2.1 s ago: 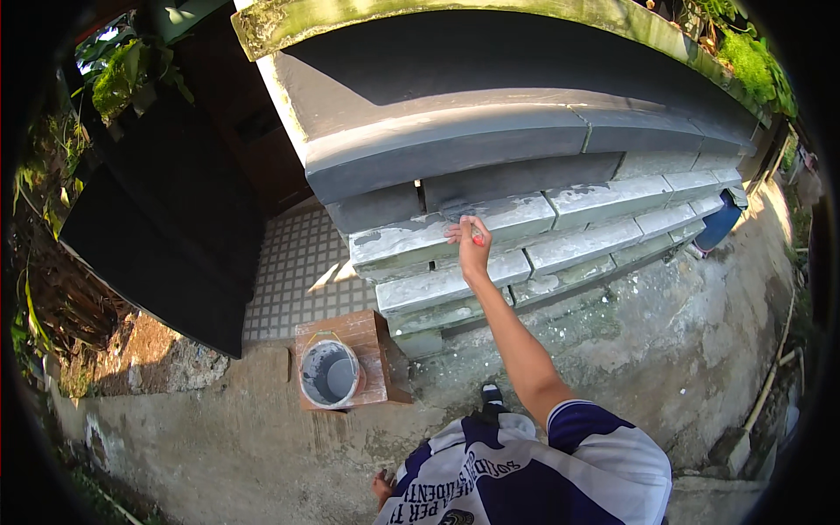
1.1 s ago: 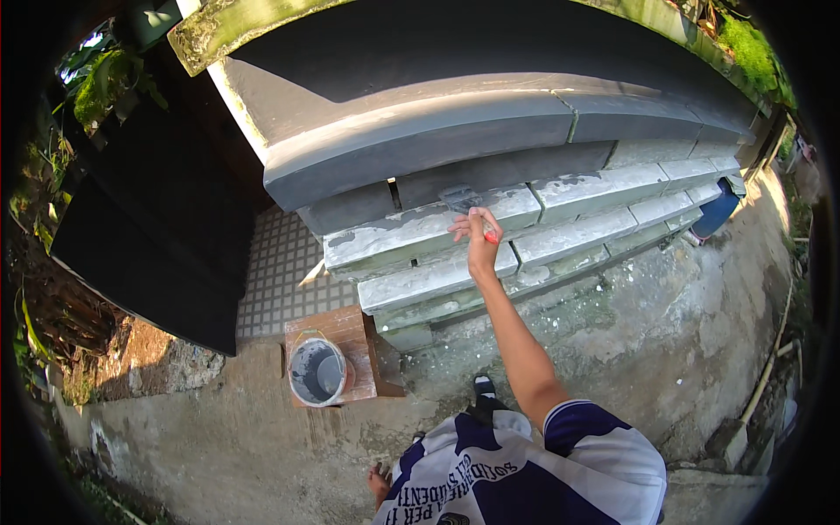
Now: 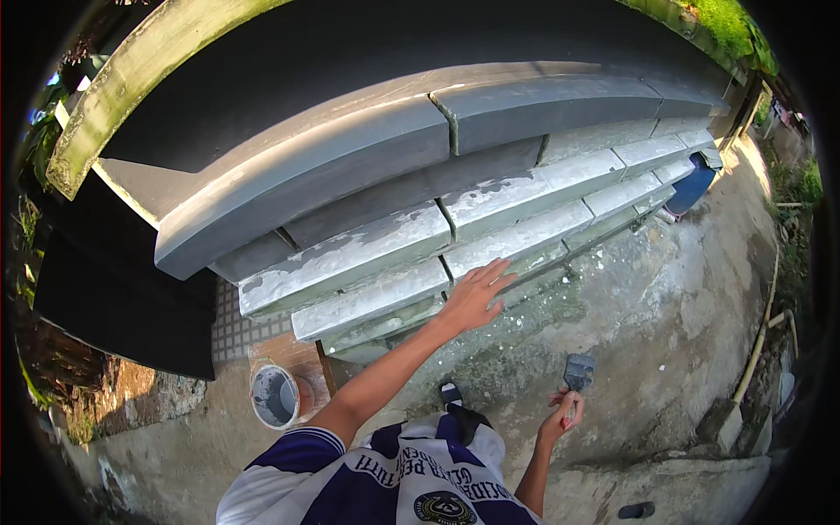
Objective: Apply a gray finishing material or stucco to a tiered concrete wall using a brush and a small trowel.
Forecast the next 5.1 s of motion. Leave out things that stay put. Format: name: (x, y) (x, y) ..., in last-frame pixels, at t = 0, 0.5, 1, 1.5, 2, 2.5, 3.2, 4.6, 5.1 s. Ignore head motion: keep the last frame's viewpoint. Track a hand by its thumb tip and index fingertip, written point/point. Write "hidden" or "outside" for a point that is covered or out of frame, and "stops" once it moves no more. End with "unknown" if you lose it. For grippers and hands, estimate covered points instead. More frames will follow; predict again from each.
paintbrush with red-tipped handle: (575, 386) (571, 373) (552, 396) (564, 396) (436, 275) (377, 231) (392, 203) (406, 216) (361, 223)
left hand: (501, 306)/(511, 276) (517, 291)/(524, 287) (478, 321)/(480, 286) (475, 332)/(471, 321) (337, 476)/(336, 469) (364, 502)/(364, 500) (329, 468)/(327, 463) (350, 462)/(349, 458) (354, 467)/(349, 471)
right hand: (572, 395)/(564, 394) (569, 382)/(562, 381) (550, 402)/(544, 404) (563, 401)/(556, 403) (449, 290)/(436, 288) (388, 225)/(380, 226) (401, 204)/(397, 198) (406, 222)/(405, 227) (347, 224)/(356, 233)

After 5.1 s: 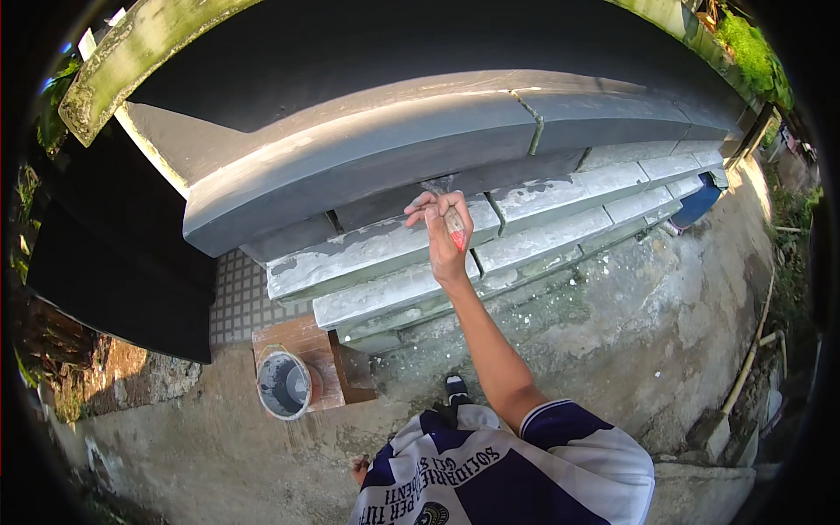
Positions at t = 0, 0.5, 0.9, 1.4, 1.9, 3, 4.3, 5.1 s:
paintbrush with red-tipped handle: (446, 207) (414, 212) (384, 243) (376, 257) (438, 233) (503, 199) (482, 224) (500, 275)
left hand: (364, 456)/(360, 459) (363, 461)/(361, 461) (362, 469)/(357, 470) (355, 475)/(354, 473) (349, 469)/(349, 466) (367, 450)/(364, 446) (364, 460)/(361, 457) (354, 462)/(349, 457)
right hand: (432, 206)/(437, 216) (398, 222)/(410, 228) (371, 246)/(382, 249) (362, 270)/(372, 270) (441, 230)/(434, 238) (508, 194)/(501, 198) (485, 227)/(478, 227) (504, 290)/(494, 291)

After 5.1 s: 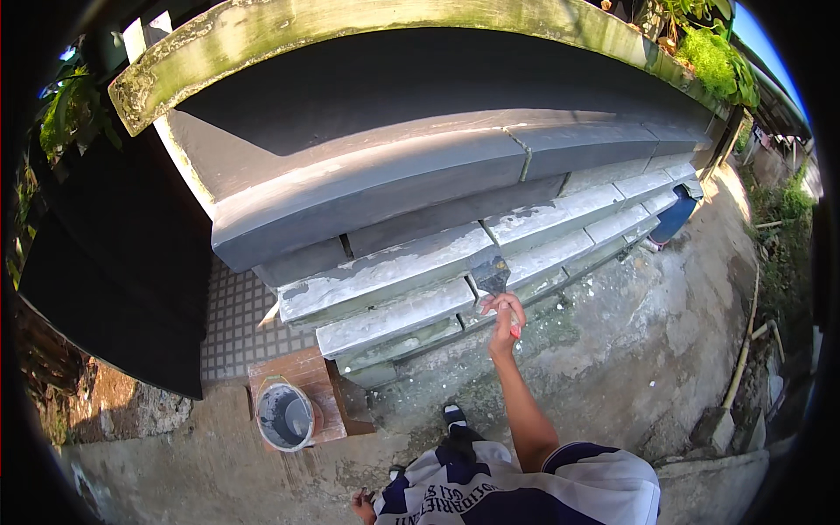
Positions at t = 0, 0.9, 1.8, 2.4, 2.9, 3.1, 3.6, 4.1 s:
paintbrush with red-tipped handle: (499, 291) (555, 397) (553, 205) (536, 204) (567, 192) (549, 201) (548, 215) (567, 215)
left hand: (360, 492)/(355, 487) (456, 377)/(466, 363) (399, 511)/(396, 508) (438, 509)/(432, 505) (470, 523)/(465, 521) (467, 524)/(462, 521) (477, 502)/(469, 502) (482, 500)/(474, 498)
right hand: (504, 303)/(494, 306) (562, 398)/(553, 397) (557, 200)/(545, 198) (536, 200)/(526, 202) (567, 187)/(558, 186) (549, 202)/(542, 205) (547, 205)/(540, 205) (570, 214)/(563, 217)

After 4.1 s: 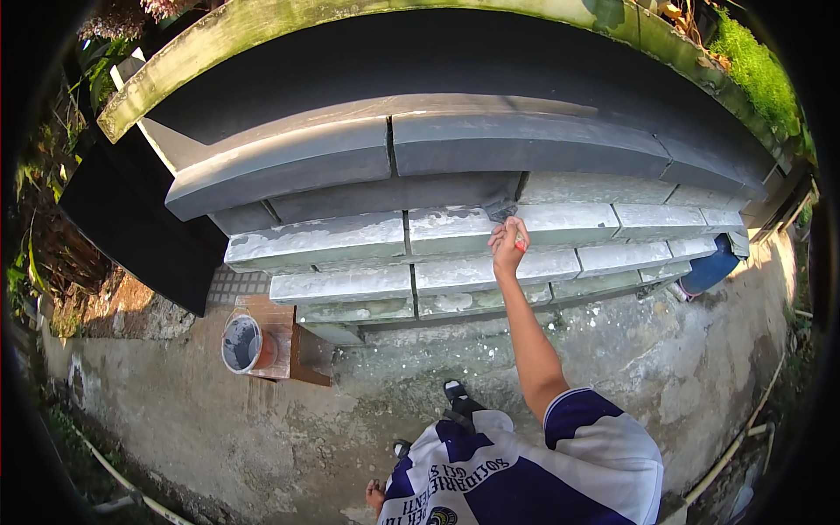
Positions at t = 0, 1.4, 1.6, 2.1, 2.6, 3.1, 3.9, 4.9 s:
paintbrush with red-tipped handle: (507, 220) (453, 209) (452, 197) (378, 210) (359, 224) (322, 231) (423, 227) (505, 223)
left hand: (373, 482)/(368, 478) (382, 489)/(376, 486) (389, 495)/(384, 491) (384, 493)/(379, 489) (372, 501)/(371, 497) (372, 500)/(373, 496) (363, 481)/(360, 478) (365, 476)/(359, 472)
right hand: (510, 219)/(502, 222) (459, 203)/(454, 205) (453, 192)/(446, 191) (371, 213)/(368, 214) (341, 235)/(350, 236) (322, 249)/(325, 246) (433, 239)/(430, 224) (499, 221)/(493, 221)

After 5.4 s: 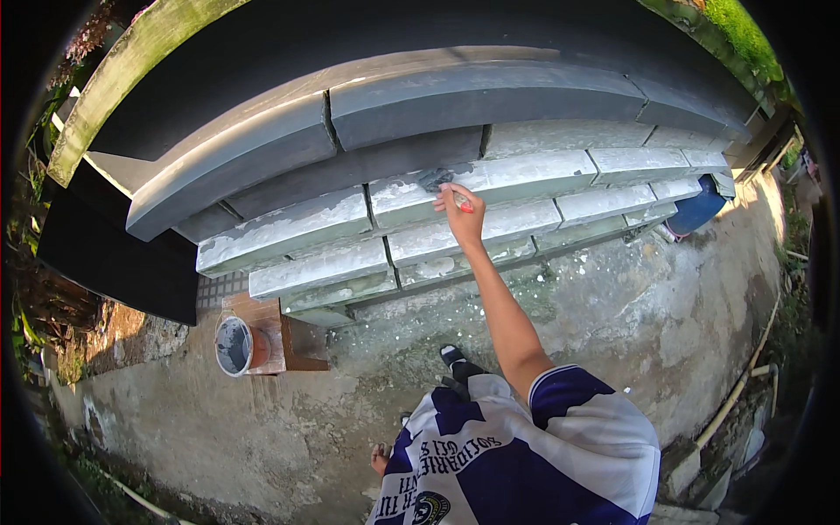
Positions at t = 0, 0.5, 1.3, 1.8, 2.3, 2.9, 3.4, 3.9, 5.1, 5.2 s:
paintbrush with red-tipped handle: (446, 188) (534, 282) (503, 154) (495, 175) (357, 56) (440, 24) (369, 125) (281, 159) (357, 69) (405, 42)
left hand: (377, 443)/(371, 439) (367, 442)/(367, 438) (365, 428)/(365, 425) (379, 436)/(379, 433) (376, 435)/(377, 432) (378, 454)/(378, 449) (357, 429)/(354, 424) (384, 437)/(378, 434) (376, 428)/(374, 424) (372, 427)/(370, 422)
right hand: (446, 186)/(442, 186) (541, 280)/(534, 279) (511, 159)/(510, 160) (512, 183)/(513, 172) (352, 63)/(367, 58) (427, 34)/(442, 31) (361, 132)/(358, 113) (302, 163)/(288, 139) (354, 67)/(373, 66) (394, 34)/(412, 44)

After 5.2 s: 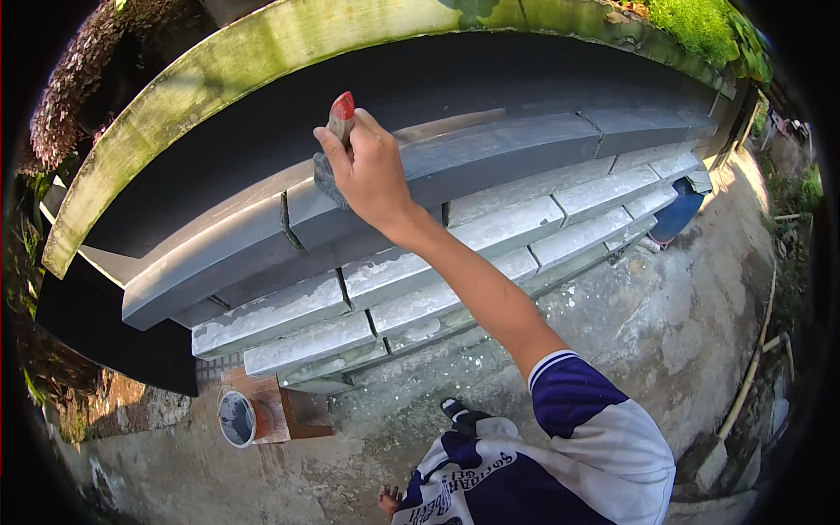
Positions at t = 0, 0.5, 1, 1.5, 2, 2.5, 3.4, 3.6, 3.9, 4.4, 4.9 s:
paintbrush with red-tipped handle: (336, 147) (499, 96) (494, 121) (547, 100) (595, 107) (512, 104) (381, 126) (474, 112) (479, 86) (283, 232) (548, 181)
left hand: (380, 488)/(377, 484) (382, 479)/(380, 475) (379, 469)/(379, 466) (376, 468)/(380, 463) (375, 466)/(377, 461) (367, 462)/(366, 458) (380, 483)/(376, 482) (379, 492)/(376, 490) (385, 505)/(381, 501) stops
right hand: (324, 142)/(344, 147) (490, 97)/(500, 95) (503, 86)/(507, 104) (542, 101)/(549, 99) (602, 84)/(603, 94) (511, 101)/(516, 99) (377, 92)/(387, 112) (481, 79)/(487, 100) (472, 90)/(485, 89) (286, 226)/(288, 221) (548, 180)/(550, 175)

